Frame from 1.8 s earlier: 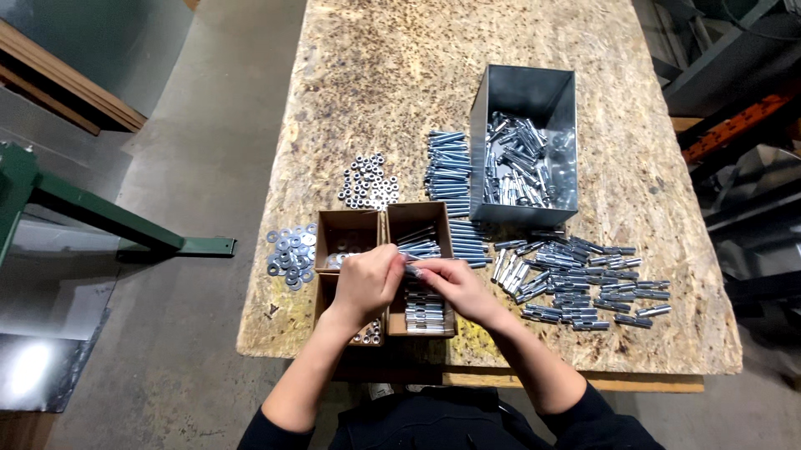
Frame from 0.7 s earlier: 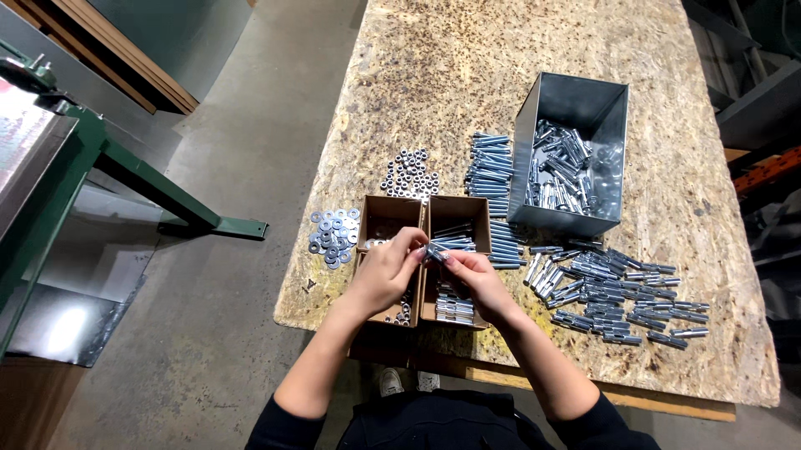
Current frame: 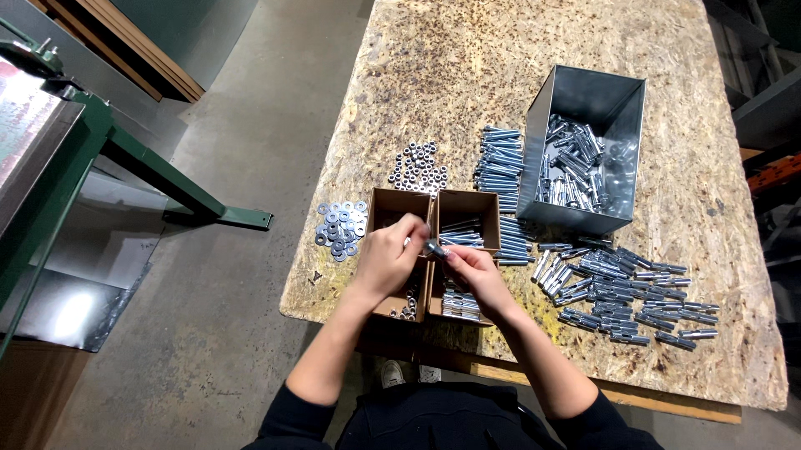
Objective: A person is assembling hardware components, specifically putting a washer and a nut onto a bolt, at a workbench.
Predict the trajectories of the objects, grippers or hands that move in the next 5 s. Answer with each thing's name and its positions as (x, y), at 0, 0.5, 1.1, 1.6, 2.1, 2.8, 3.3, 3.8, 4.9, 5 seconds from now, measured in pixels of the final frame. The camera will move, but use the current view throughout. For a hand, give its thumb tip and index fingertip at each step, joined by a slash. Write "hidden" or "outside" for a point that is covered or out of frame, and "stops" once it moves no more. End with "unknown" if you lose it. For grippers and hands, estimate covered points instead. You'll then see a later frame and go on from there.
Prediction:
steel anchor bolt: (437, 250) (446, 246) (511, 245) (505, 251) (445, 260) (503, 251) (485, 250) (547, 263) (487, 217) (488, 218)
metal anchor sleeve: (438, 251) (446, 246) (511, 245) (505, 251) (445, 260) (501, 249) (484, 248) (475, 251) hidden hidden
flat steel washer: (429, 246) (437, 241) (507, 233) (499, 241) (439, 253) hidden hidden hidden hidden hidden
left hand: (431, 232)/(418, 243) (415, 217)/(403, 242) (398, 228)/(396, 221) (402, 301)/(399, 295) (431, 275)/(438, 233) (403, 228)/(403, 226) (477, 259)/(478, 238) (459, 246)/(462, 236) (486, 219)/(489, 212) (478, 221)/(475, 214)
right hand: (447, 252)/(432, 252) (453, 250)/(440, 245) (517, 245)/(502, 240) (513, 250)/(499, 246) (453, 256)/(438, 250) (511, 253)/(498, 247) (488, 253)/(475, 243) (557, 270)/(546, 269) (493, 226)/(497, 207) (494, 222)/(493, 203)

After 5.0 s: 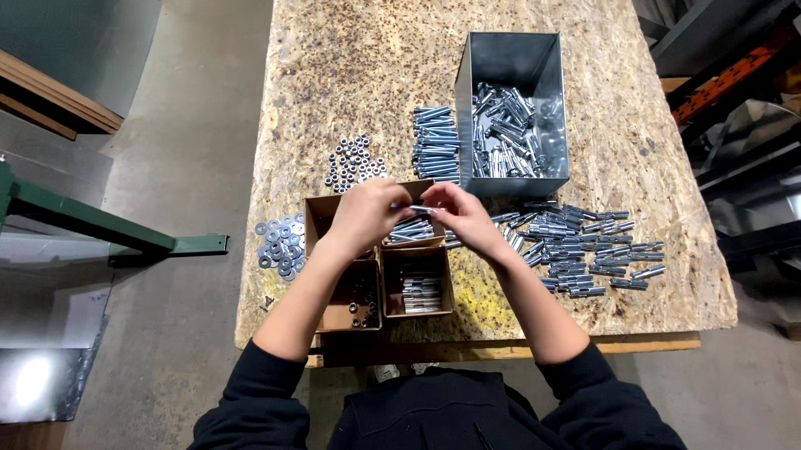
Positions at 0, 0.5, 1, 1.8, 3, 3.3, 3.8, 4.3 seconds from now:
steel anchor bolt: hidden hidden hidden hidden (484, 252) (441, 261) (399, 258) (400, 257)
metal anchor sleeve: hidden hidden hidden hidden (484, 252) (441, 261) (400, 257) (401, 254)
flat steel washer: hidden hidden hidden hidden hidden (429, 253) (389, 252) (391, 249)
left hand: (414, 214)/(410, 207) (406, 214)/(406, 217) (432, 187)/(423, 190) (378, 184)/(377, 184) (476, 238)/(474, 231) (425, 255)/(417, 254) (381, 255)/(380, 256) (382, 258)/(377, 252)
right hand: (430, 212)/(425, 193) (537, 167)/(536, 151) (515, 139)/(514, 129) (491, 106)/(491, 109) (496, 256)/(477, 244) (454, 265)/(433, 254) (415, 261)/(397, 254) (415, 257)/(397, 256)

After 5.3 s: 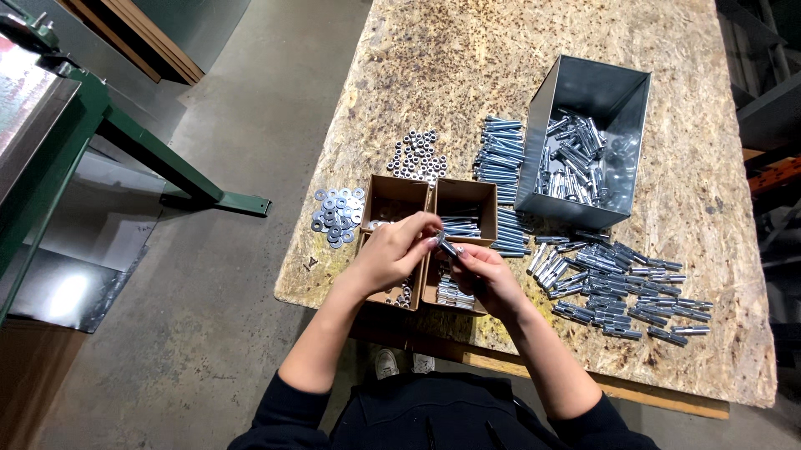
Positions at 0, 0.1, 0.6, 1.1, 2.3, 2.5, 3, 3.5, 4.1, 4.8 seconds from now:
steel anchor bolt: (448, 246) (448, 248) (449, 247) (445, 247) (466, 243) (446, 251) (459, 235) (474, 240) (502, 257) (542, 268)
metal anchor sleeve: (449, 247) (448, 248) (449, 247) (445, 247) (466, 243) (446, 251) (459, 235) (473, 239) (457, 229) hidden
flat steel washer: (441, 239) hidden hidden hidden (458, 238) (438, 245) hidden hidden hidden hidden
left hand: (437, 241)/(439, 227) (438, 238)/(433, 234) (442, 232)/(428, 235) (435, 235)/(430, 231) (388, 278)/(387, 276) (408, 262)/(411, 242) (426, 217)/(430, 213) (398, 216)/(400, 213) (452, 235)/(455, 222) (464, 291)/(465, 275)
right hand: (460, 249)/(441, 251) (459, 249)/(441, 251) (457, 249)/(440, 243) (454, 249)/(438, 244) (480, 251)/(466, 240) (461, 254)/(446, 246) (472, 242)/(458, 233) (486, 245)/(470, 237) (514, 265)/(502, 262) (549, 283)/(538, 266)

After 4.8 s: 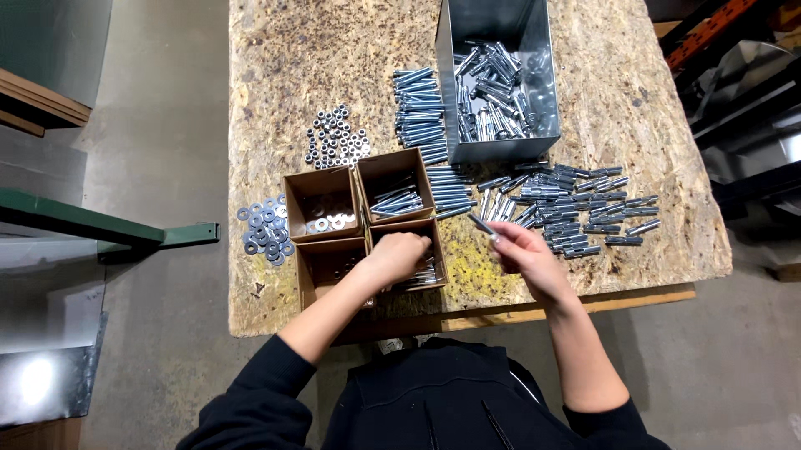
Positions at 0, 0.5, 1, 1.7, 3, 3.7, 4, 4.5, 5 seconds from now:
steel anchor bolt: (483, 226) (440, 219) hidden hidden hidden hidden hidden hidden hidden
anchor bolt with sleeve, washer and nut: hidden hidden hidden hidden (486, 160) (393, 241) (383, 256) (376, 260) (362, 258)
left hand: (421, 266)/(419, 250) (419, 219)/(418, 217) (396, 201)/(396, 203) (412, 153)/(399, 156) (409, 160)/(416, 148) (376, 224)/(368, 249) (364, 242)/(365, 246) (349, 254)/(355, 257) (347, 254)/(342, 250)
right hand: (494, 239)/(480, 225) (436, 225)/(424, 197) (533, 153)/(532, 132) (478, 80)/(478, 67) (495, 168)/(483, 162) (403, 240)/(386, 230) (394, 254)/(378, 248) (390, 260)/(373, 257) (370, 258)/(354, 254)

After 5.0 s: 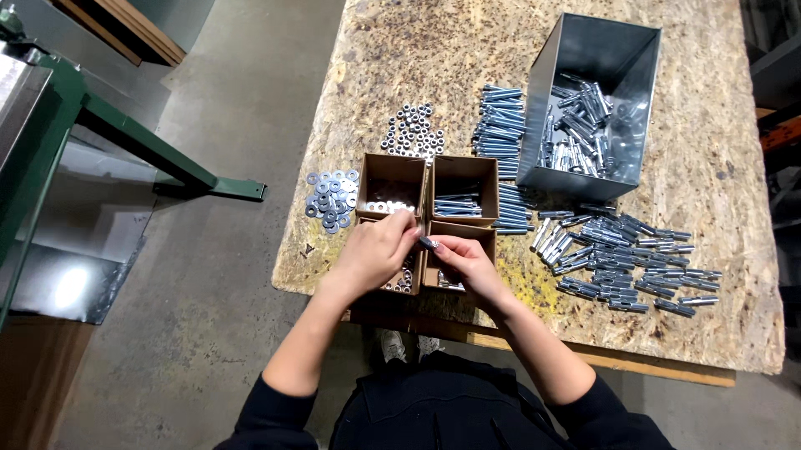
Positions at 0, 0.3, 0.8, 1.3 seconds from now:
anchor bolt with sleeve, washer and nut: (428, 243) (421, 239) (411, 231) (419, 224)
left hand: (419, 233)/(412, 229) (412, 217)/(396, 247) (398, 209)/(384, 242) (403, 217)/(410, 206)
right hand: (434, 245)/(419, 238) (424, 245)/(414, 234) (421, 230)/(410, 231) (426, 229)/(412, 220)

